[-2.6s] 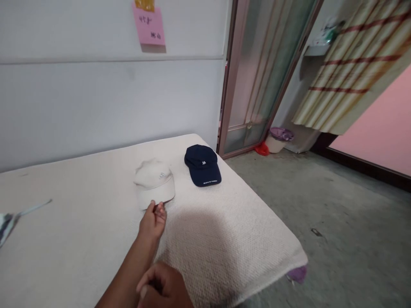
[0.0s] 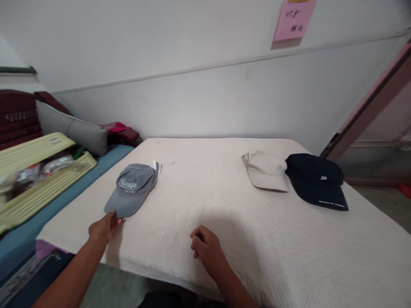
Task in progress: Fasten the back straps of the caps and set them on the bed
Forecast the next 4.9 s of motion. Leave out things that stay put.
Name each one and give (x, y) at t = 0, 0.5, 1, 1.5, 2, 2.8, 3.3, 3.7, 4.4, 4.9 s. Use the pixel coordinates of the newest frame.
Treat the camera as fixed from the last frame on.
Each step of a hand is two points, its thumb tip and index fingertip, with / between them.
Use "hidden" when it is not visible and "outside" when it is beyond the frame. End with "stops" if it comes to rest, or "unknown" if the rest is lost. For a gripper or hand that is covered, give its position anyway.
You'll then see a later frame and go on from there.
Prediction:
grey cap with white lettering: (132, 188) (131, 188) (182, 190) (269, 240) outside (250, 303) (249, 290) (264, 284) (267, 290) (270, 287)
left hand: (113, 210)/(115, 210) (115, 201)/(114, 202) (163, 208)/(160, 208) (194, 225)/(209, 230) (216, 232)/(217, 228) (194, 248)/(199, 251) (208, 238)/(212, 237) (220, 229)/(221, 226) (227, 234)/(223, 227) (226, 234)/(227, 234)
right hand: (196, 239)/(193, 239) (195, 241)/(192, 240) (212, 211)/(204, 217) (258, 218)/(248, 208) (282, 248)/(259, 240) outside (246, 232)/(244, 228) (239, 225)/(237, 227) (227, 243)/(228, 238) (228, 235)/(230, 234)

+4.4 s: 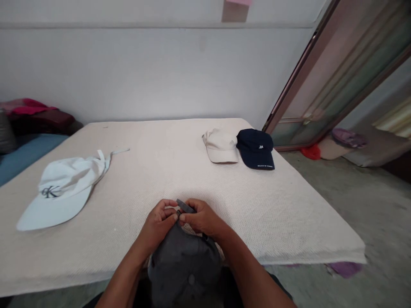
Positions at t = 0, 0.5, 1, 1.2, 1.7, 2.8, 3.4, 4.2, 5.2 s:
left hand: (181, 212)/(178, 206) (179, 212)/(181, 212) (175, 209)/(177, 210) (176, 210)/(178, 210) (174, 210)/(175, 213) (178, 216)/(178, 217) (180, 216)/(175, 217) (179, 215)/(175, 220) (177, 212)/(176, 216)
right hand: (182, 220)/(183, 216) (181, 213)/(184, 211) (188, 205)/(187, 209) (185, 210)/(185, 214) (184, 208)/(185, 216) (183, 218)/(184, 225) (184, 218)/(185, 219) (179, 221)/(180, 216) (180, 219)/(181, 215)

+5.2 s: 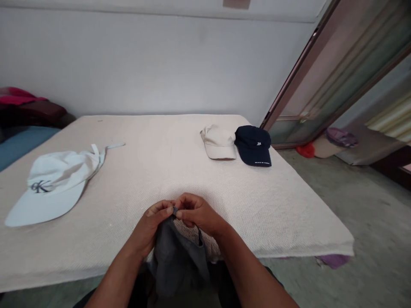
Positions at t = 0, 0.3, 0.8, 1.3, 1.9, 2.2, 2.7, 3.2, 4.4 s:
left hand: (174, 208)/(173, 212) (174, 213)/(175, 213) (177, 219)/(176, 217) (180, 222)/(178, 222) (182, 223)/(181, 222) (180, 224)/(181, 221) (180, 225)/(180, 222) (180, 224)/(178, 222) (186, 225)/(185, 223)
right hand: (178, 214)/(178, 210) (180, 212)/(181, 208) (186, 208)/(186, 208) (185, 222)/(187, 221) (185, 212)/(187, 213) (186, 211)/(188, 211) (191, 209)/(192, 208) (185, 219)/(185, 215) (188, 220)/(186, 217)

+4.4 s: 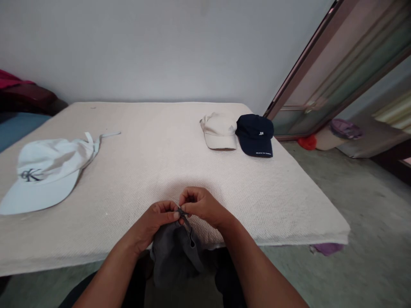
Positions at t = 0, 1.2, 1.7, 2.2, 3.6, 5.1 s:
right hand: (185, 210)/(182, 207) (183, 209)/(182, 207) (182, 211)/(181, 206) (184, 211)/(180, 207) (183, 210)/(180, 208) (188, 201)/(189, 195)

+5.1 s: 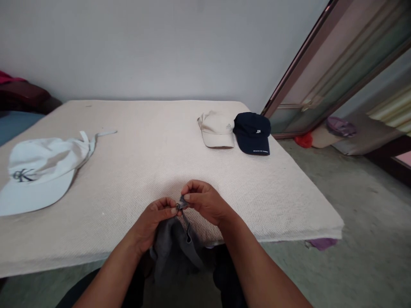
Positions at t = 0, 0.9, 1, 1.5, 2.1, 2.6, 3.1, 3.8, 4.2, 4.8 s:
right hand: (185, 199)/(186, 193) (185, 204)/(183, 201) (184, 204)/(183, 202) (184, 207)/(182, 205) (185, 210)/(180, 207) (187, 212)/(183, 209) stops

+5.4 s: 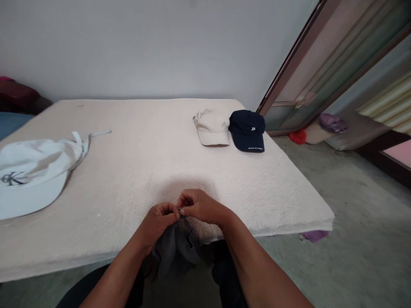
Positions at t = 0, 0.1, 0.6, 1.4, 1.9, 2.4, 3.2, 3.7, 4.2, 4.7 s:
grey cap with white lettering: (176, 248) (176, 248) (176, 247) (177, 246) (177, 246) (177, 244) (178, 244) (177, 244) (173, 246) (165, 245)
left hand: (181, 215)/(177, 216) (180, 216)/(176, 218) (180, 216)/(180, 215) (179, 216)/(178, 217) (176, 214)/(175, 217) (172, 210)/(170, 213) unknown
right hand: (184, 212)/(179, 209) (183, 213)/(179, 210) (184, 218)/(176, 211) (183, 220)/(175, 212) (182, 218)/(174, 210) (181, 215)/(175, 208) (182, 214)/(176, 206) (180, 216)/(175, 209) (175, 215)/(168, 207) (160, 214)/(156, 207)

